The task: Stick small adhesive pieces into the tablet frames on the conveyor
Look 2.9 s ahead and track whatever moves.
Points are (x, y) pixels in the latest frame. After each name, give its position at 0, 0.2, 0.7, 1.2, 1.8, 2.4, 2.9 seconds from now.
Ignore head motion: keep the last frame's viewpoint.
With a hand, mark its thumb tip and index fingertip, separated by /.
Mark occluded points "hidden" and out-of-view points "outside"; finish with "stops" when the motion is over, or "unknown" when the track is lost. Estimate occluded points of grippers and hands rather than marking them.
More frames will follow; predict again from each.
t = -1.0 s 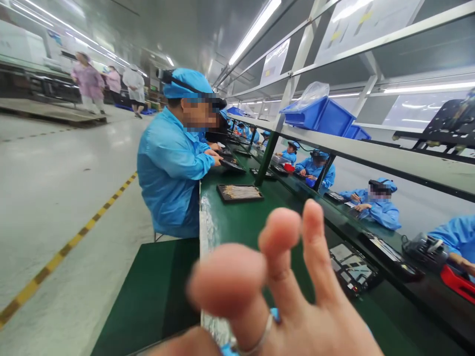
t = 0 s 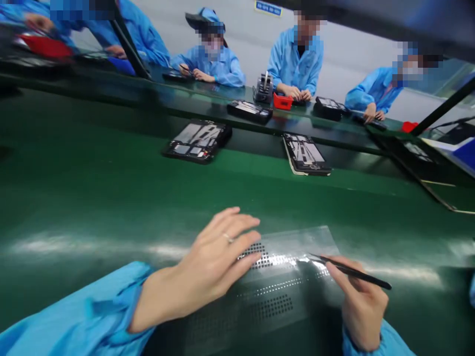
black tweezers: (350, 271) (320, 265) (307, 260) (307, 263) (306, 259) (327, 164) (292, 155)
black tablet frame on white-edged pad: (306, 154) (306, 154) (306, 154) (306, 154) (306, 154) (306, 154) (268, 143)
left hand: (247, 258)/(251, 240) (249, 271)/(264, 260) (247, 274)/(271, 266) (241, 274)/(270, 268) (242, 273)/(269, 267) (262, 183)/(264, 175) (263, 169)/(258, 161)
right hand: (328, 267)/(327, 262) (305, 267)/(305, 263) (293, 260)/(293, 261) (294, 264)/(294, 265) (294, 261)/(294, 262) (324, 158)/(321, 162) (290, 147)/(287, 150)

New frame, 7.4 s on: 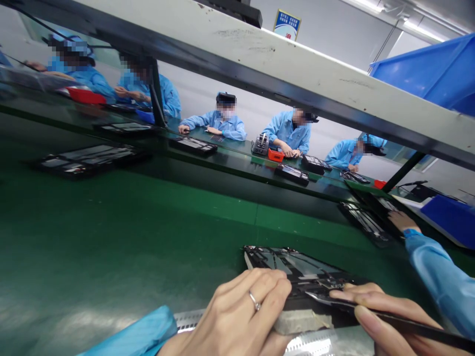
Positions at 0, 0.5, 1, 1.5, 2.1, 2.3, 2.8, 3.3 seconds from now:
black tweezers: hidden hidden (396, 318) (456, 288) outside outside outside outside
black tablet frame on white-edged pad: hidden hidden (336, 278) (368, 278) (328, 300) (324, 304) (320, 304) (326, 296)

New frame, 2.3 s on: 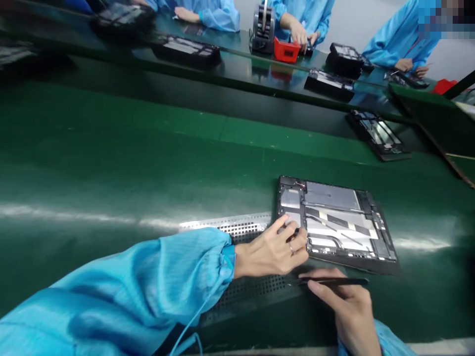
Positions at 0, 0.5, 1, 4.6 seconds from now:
black tweezers: (330, 281) (325, 277) (384, 277) (366, 239)
black tablet frame on white-edged pad: (334, 223) (336, 223) (338, 220) (186, 105)
left hand: (299, 248)/(300, 249) (299, 249)/(299, 248) (300, 243)/(305, 240) (240, 165)/(232, 157)
right hand: (312, 284)/(309, 284) (305, 279)/(303, 279) (355, 275)/(359, 271) (343, 235)/(345, 230)

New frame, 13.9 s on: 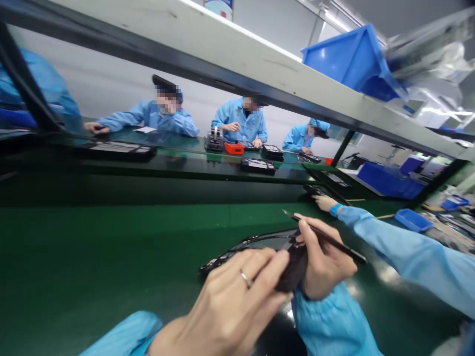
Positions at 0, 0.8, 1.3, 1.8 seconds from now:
black tweezers: (325, 237) (355, 241) outside outside
black tablet frame: (256, 255) (302, 270) (292, 291) (291, 291)
left hand: (273, 284)/(278, 257) (262, 282)/(267, 280) (269, 346)/(269, 352) (270, 346)/(270, 350)
right hand: (302, 225)/(304, 220) (348, 237)/(347, 239) outside outside

